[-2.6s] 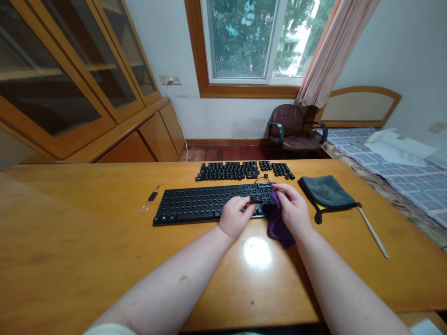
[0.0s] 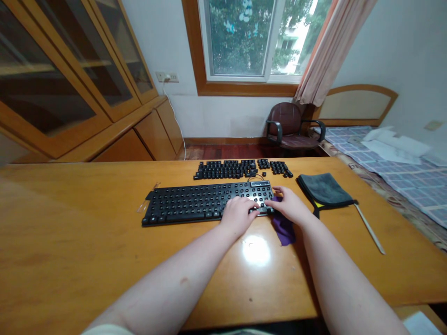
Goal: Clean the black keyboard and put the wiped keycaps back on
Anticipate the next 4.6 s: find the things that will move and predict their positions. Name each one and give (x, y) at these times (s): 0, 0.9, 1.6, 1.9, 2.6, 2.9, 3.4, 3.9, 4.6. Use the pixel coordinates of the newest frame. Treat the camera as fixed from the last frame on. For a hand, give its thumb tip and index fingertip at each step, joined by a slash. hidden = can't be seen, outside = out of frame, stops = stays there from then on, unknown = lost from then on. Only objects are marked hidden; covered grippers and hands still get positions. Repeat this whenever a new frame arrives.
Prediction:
purple cloth: (284, 230) (283, 231) (286, 204) (287, 203) (287, 215) (285, 217) (278, 220) (266, 202) (260, 201)
small black keycap: (285, 175) (285, 175) (285, 175) (285, 174) (283, 185) (273, 186) (260, 199) (254, 196) (251, 200)
left hand: (258, 213)/(258, 208) (258, 212)/(257, 209) (258, 210)/(255, 210) (256, 209)/(255, 210) (256, 209)/(256, 209) (257, 208)/(259, 201) (256, 208)/(260, 199) (256, 207)/(255, 199) (251, 206)/(253, 201)
right hand: (265, 202)/(269, 191) (264, 206)/(265, 194) (287, 178)/(290, 170) (287, 178)/(288, 171) (281, 186)/(282, 183) (274, 190)/(274, 187) (259, 204)/(258, 202) (262, 194)/(261, 191) (255, 202)/(256, 193)

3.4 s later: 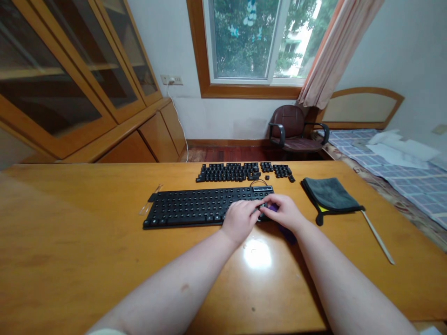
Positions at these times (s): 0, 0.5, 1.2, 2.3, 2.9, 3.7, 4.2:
purple cloth: (282, 226) (269, 207) (263, 206) (261, 208) (262, 206) stops
small black keycap: (263, 204) (258, 200) (255, 204) (254, 206) (256, 202) stops
left hand: (259, 212)/(264, 203) (259, 211)/(258, 204) (254, 210)/(256, 206) (253, 212)/(255, 208) (255, 207)/(256, 202) stops
right hand: (262, 208)/(261, 207) (265, 198)/(264, 195) (259, 207)/(259, 198) (256, 209)/(253, 204) (259, 203)/(257, 199) (259, 205)/(255, 201) (259, 203)/(255, 203)

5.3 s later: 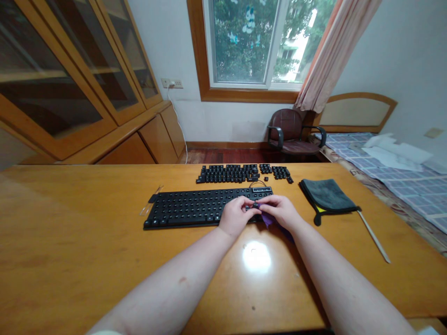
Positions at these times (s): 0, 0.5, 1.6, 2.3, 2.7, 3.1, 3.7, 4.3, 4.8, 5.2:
purple cloth: (268, 220) (267, 219) (264, 215) (284, 223) (289, 233) (291, 231) (292, 232) (291, 232) (290, 221) (287, 207)
small black keycap: (256, 205) (255, 204) (255, 204) (256, 203) (261, 210) (271, 214) stops
left hand: (259, 211)/(252, 207) (260, 211)/(252, 206) (251, 210)/(255, 204) (253, 209)/(257, 197) (257, 213)/(261, 200) (262, 221)/(263, 213) (262, 222)/(262, 216) (262, 222)/(262, 216) (262, 220)/(262, 215) (262, 218)/(262, 215)
right hand: (259, 207)/(256, 203) (259, 206)/(257, 203) (259, 207)/(259, 200) (279, 198)/(275, 199) (263, 215)/(259, 208) (275, 217)/(272, 212) (271, 217)/(272, 215) (271, 217)/(273, 200) (292, 189)/(298, 186) (290, 179)/(297, 182)

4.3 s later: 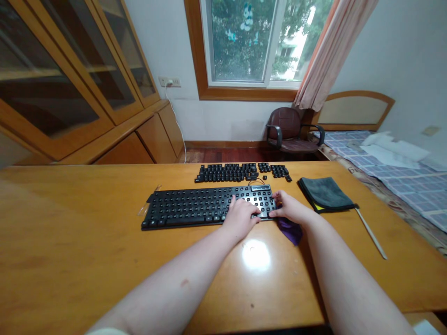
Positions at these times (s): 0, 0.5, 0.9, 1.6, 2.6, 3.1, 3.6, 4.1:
purple cloth: (290, 230) (289, 220) (286, 206) (281, 228) (280, 238) (280, 238) (277, 232) (276, 225)
long black keycap: (288, 179) (288, 179) (287, 178) (284, 192) (258, 202) stops
left hand: (261, 221)/(261, 215) (261, 218)/(261, 213) (261, 217)/(261, 214) (258, 210)/(260, 209) (254, 206)/(256, 203) (255, 208)/(256, 201) (253, 206)/(254, 201) (255, 208)/(260, 202)
right hand: (270, 216)/(272, 199) (291, 187)/(297, 184) (289, 177)/(295, 181) (285, 194)/(283, 198) (262, 204)/(262, 211) (263, 202)/(265, 213) (268, 202)/(263, 205) (269, 196)/(268, 192)

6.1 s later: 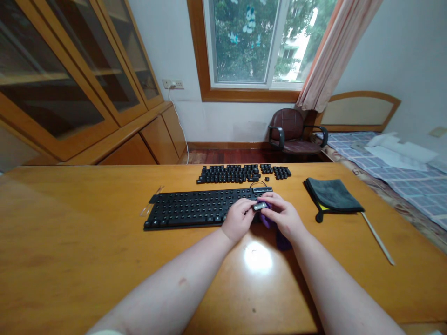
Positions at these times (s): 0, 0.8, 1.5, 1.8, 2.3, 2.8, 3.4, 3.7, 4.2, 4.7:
purple cloth: hidden (278, 235) (280, 233) (275, 231) (276, 233) (275, 233) (274, 230) (274, 230) (268, 222) (269, 228)
left hand: (256, 208)/(262, 207) (256, 211)/(262, 215) (262, 215)/(265, 215) (256, 211)/(258, 209) (254, 211)/(255, 207) (254, 209)/(255, 205) stops

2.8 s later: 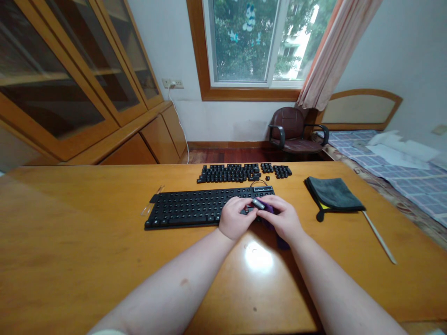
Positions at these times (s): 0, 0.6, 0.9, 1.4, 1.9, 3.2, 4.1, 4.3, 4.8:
purple cloth: (276, 232) (275, 230) (274, 230) (269, 222) (270, 227) (270, 229) (277, 225) stops
left hand: (254, 208)/(255, 204) (253, 207)/(254, 203) (254, 207)/(254, 204) (252, 205)/(253, 203) (253, 207)/(254, 203) (256, 210)/(259, 204) (257, 212)/(259, 209) (257, 213)/(260, 209) (259, 213)/(260, 214)
right hand: (258, 212)/(256, 201) (258, 209)/(259, 205) (258, 210)/(257, 202) (267, 202)/(258, 200) (259, 210)/(258, 202) (261, 209)/(265, 209) (273, 195)/(274, 198) (267, 202)/(267, 197) (263, 204)/(264, 206)

